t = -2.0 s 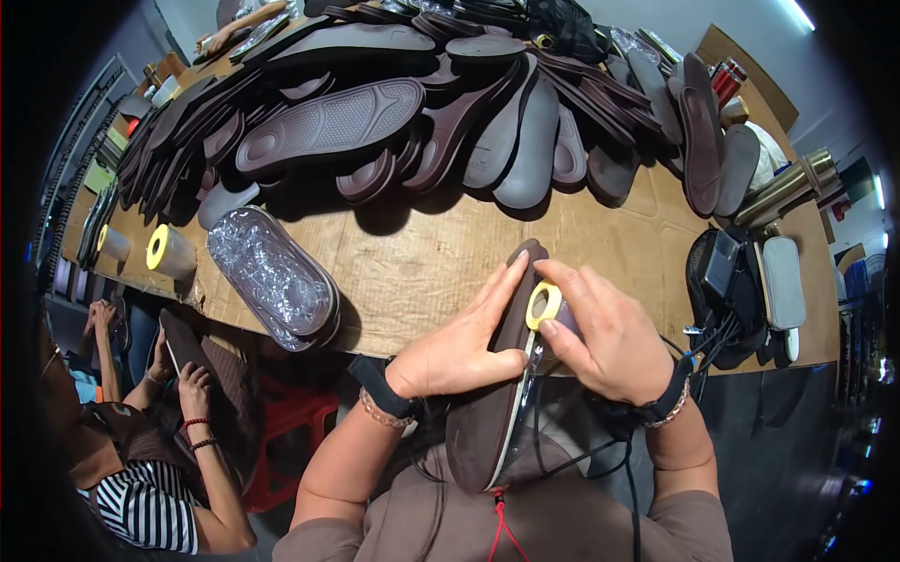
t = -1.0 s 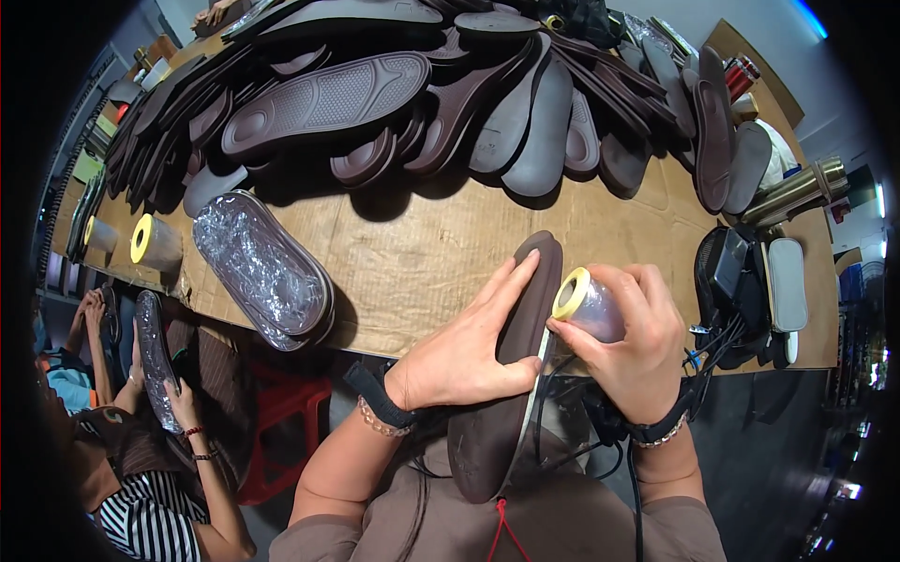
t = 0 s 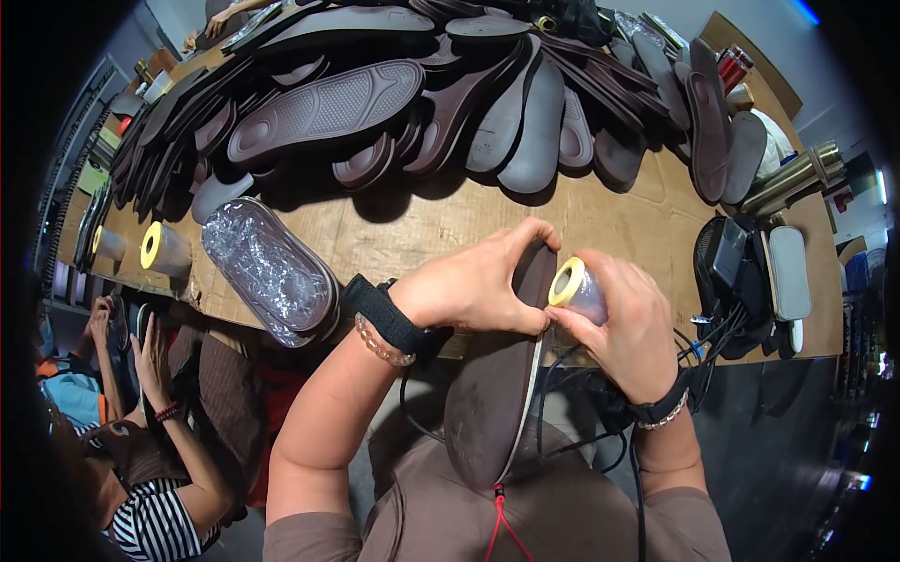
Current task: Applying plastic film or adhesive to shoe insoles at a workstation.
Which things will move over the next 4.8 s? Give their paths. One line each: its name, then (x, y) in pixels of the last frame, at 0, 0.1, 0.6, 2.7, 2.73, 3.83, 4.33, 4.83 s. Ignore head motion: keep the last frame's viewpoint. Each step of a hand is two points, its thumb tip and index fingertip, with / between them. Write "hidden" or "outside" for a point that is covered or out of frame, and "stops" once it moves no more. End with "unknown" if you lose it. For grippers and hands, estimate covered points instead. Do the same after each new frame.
plastic film roll with yellow core: (578, 289) (578, 289) (594, 265) (600, 305) (601, 305) (608, 325) stops
left hand: (538, 324)/(548, 243) (538, 321)/(550, 244) (541, 315)/(547, 243) (544, 350)/(571, 233) (547, 350)/(570, 235) (520, 381)/(568, 240) (519, 381)/(562, 235) (520, 380)/(561, 235)
right hand: (557, 314)/(582, 259) (559, 311)/(581, 255) (565, 295)/(586, 249) (573, 328)/(609, 257) (574, 328)/(610, 256) (558, 347)/(598, 280) (556, 336)/(604, 277) (554, 336)/(608, 275)

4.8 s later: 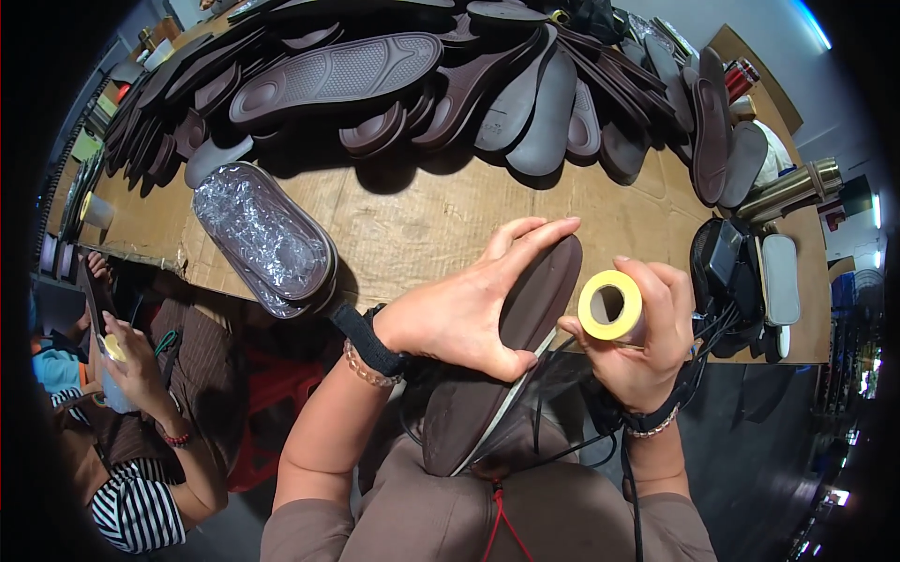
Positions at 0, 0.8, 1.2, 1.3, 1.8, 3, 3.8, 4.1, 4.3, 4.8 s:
plastic film roll with yellow core: (615, 308) (608, 303) (610, 304) (609, 305) (623, 278) (614, 259) (638, 259) (635, 257) (628, 260) (623, 271)
right hand: (560, 318)/(620, 258) (559, 315)/(612, 261) (564, 316)/(612, 260) (563, 318)/(612, 261) (577, 308)/(624, 243) (572, 277)/(626, 223) (588, 280)/(649, 228) (586, 279)/(644, 229) (583, 282)/(635, 230) (599, 300)/(613, 238)

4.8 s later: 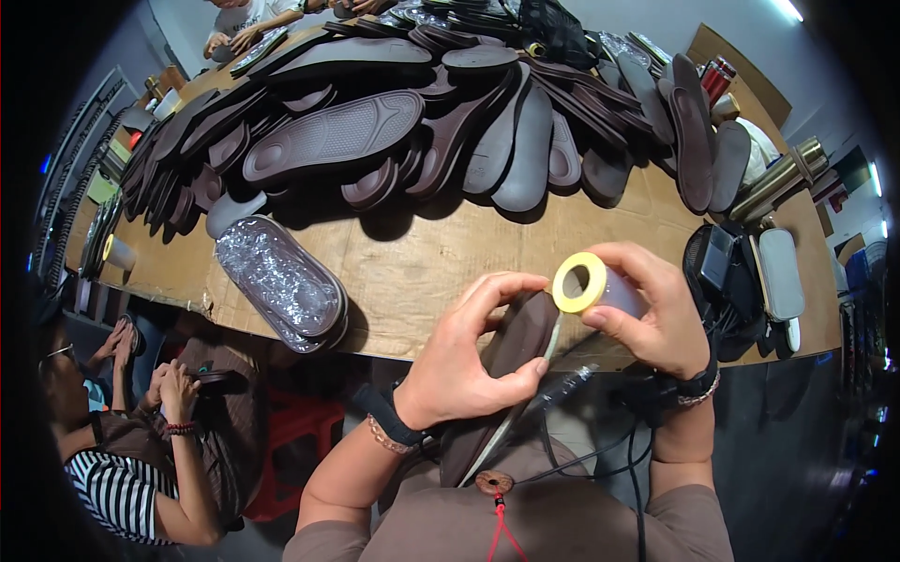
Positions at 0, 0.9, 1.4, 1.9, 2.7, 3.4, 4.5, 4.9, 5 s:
stack of brown insoles with a pale edge: (501, 385) (511, 373) (597, 327) (563, 266) (557, 334) (566, 356) (501, 307) (499, 292) (499, 292)
plastic film roll with yellow core: (598, 289) (594, 276) (728, 238) (694, 214) (714, 275) (698, 276) (584, 378) (592, 330) (589, 328)
left hand: (537, 365)/(534, 278) (536, 388)/(546, 293) (580, 393)/(683, 247) (563, 352)/(603, 113) (569, 392)/(600, 245) (574, 405)/(637, 277) (521, 405)/(531, 307) stops
right hand: (577, 318)/(587, 261) (562, 304)/(587, 251) (660, 283)/(731, 190) (624, 257)/(699, 147) (648, 318)/(725, 218) (630, 310)/(708, 231) (548, 413)/(576, 341) (551, 357)/(598, 296) (550, 356)/(596, 295)

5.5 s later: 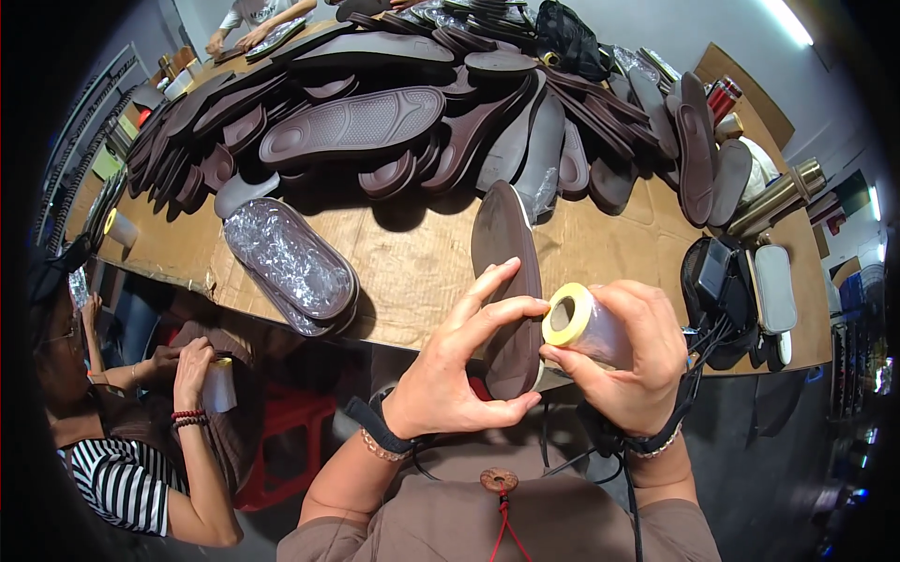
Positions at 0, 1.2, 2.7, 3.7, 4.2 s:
stack of brown insoles with a pale edge: (508, 285) (492, 277) (487, 270) stops
plastic film roll with yellow core: (586, 323) (559, 318) (546, 287) (537, 289) (562, 292)
left hand: (526, 399)/(540, 308) (510, 382)/(512, 320) (501, 357)/(496, 311) (493, 364)/(501, 258) (500, 379)/(506, 269)
right hand: (552, 348)/(594, 294) (530, 341)/(559, 284) (523, 309)/(547, 256) (517, 311)/(540, 256) (533, 317)/(565, 256)

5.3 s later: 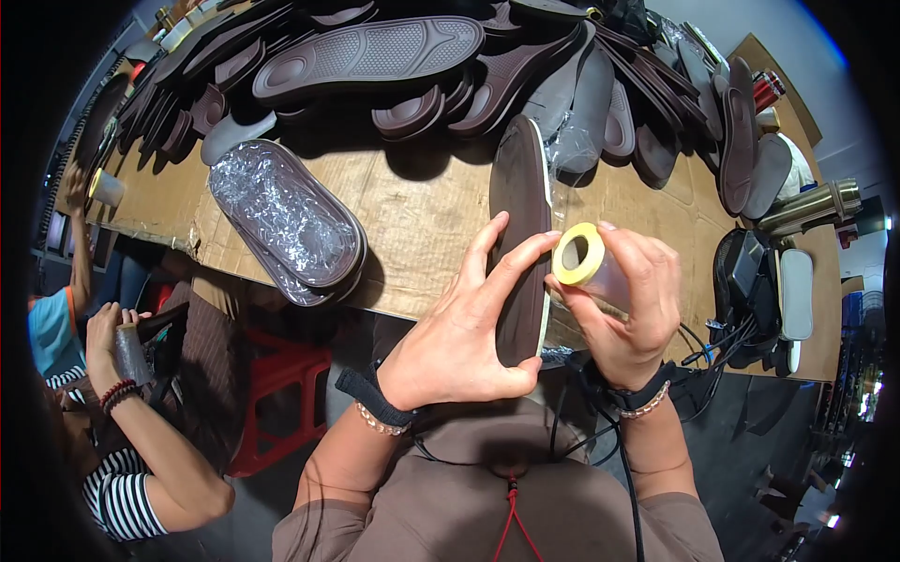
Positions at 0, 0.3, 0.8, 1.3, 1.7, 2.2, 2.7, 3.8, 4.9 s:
stack of brown insoles with a pale edge: (522, 236) (521, 237) (516, 241) (521, 229) (518, 227) (519, 231) (522, 243) (516, 256) (535, 257)
plastic film roll with yellow core: (592, 264) (590, 264) (578, 256) (605, 241) (588, 224) (584, 224) (577, 234) (591, 235) (597, 249)
left hand: (525, 360)/(552, 235) (524, 359)/(552, 235) (535, 302)/(537, 241) (531, 295)/(543, 215) (533, 300)/(536, 207) (531, 290)/(515, 179) (527, 279)/(512, 177) (506, 302)/(498, 197) (542, 310)/(547, 218)
right hand: (562, 282)/(600, 228) (561, 280)/(598, 226) (554, 280)/(591, 211) (567, 269)/(596, 205) (557, 248)/(593, 189) (556, 248)/(589, 186) (548, 250)/(578, 183) (555, 256)/(600, 191) (578, 271)/(584, 211)

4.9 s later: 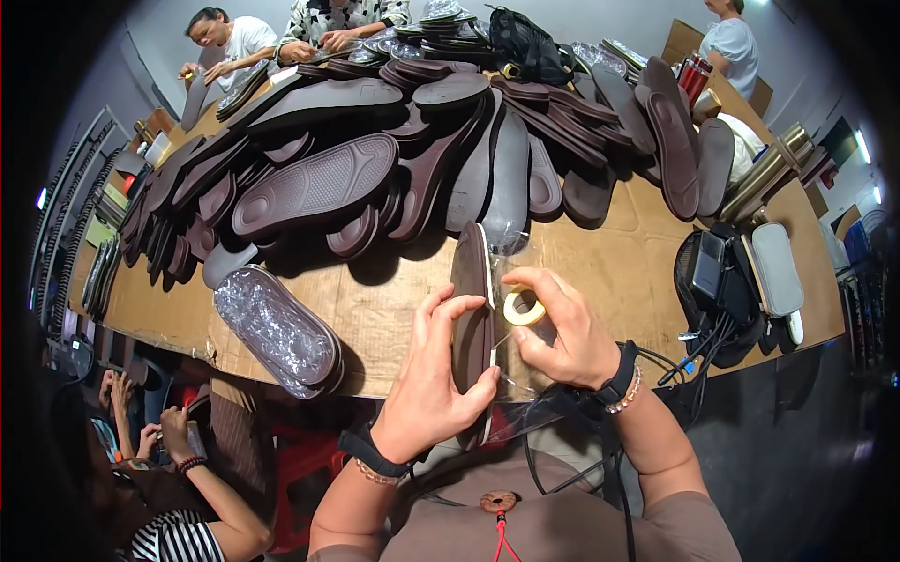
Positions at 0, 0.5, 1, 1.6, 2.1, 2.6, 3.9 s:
plastic film roll with yellow core: (529, 311) (543, 315) (529, 294) (523, 292) (518, 294) (521, 267) (518, 265)
left hand: (492, 373)/(475, 298) (492, 375)/(465, 272) (497, 377)/(470, 274) (495, 367)/(466, 265) (489, 330)/(462, 257) stops
right hand: (516, 333)/(510, 281) (519, 347)/(513, 279) (506, 317)/(514, 257) (502, 317)/(511, 258) (498, 316)/(504, 259) (502, 290)/(512, 231) (498, 288)/(509, 232)

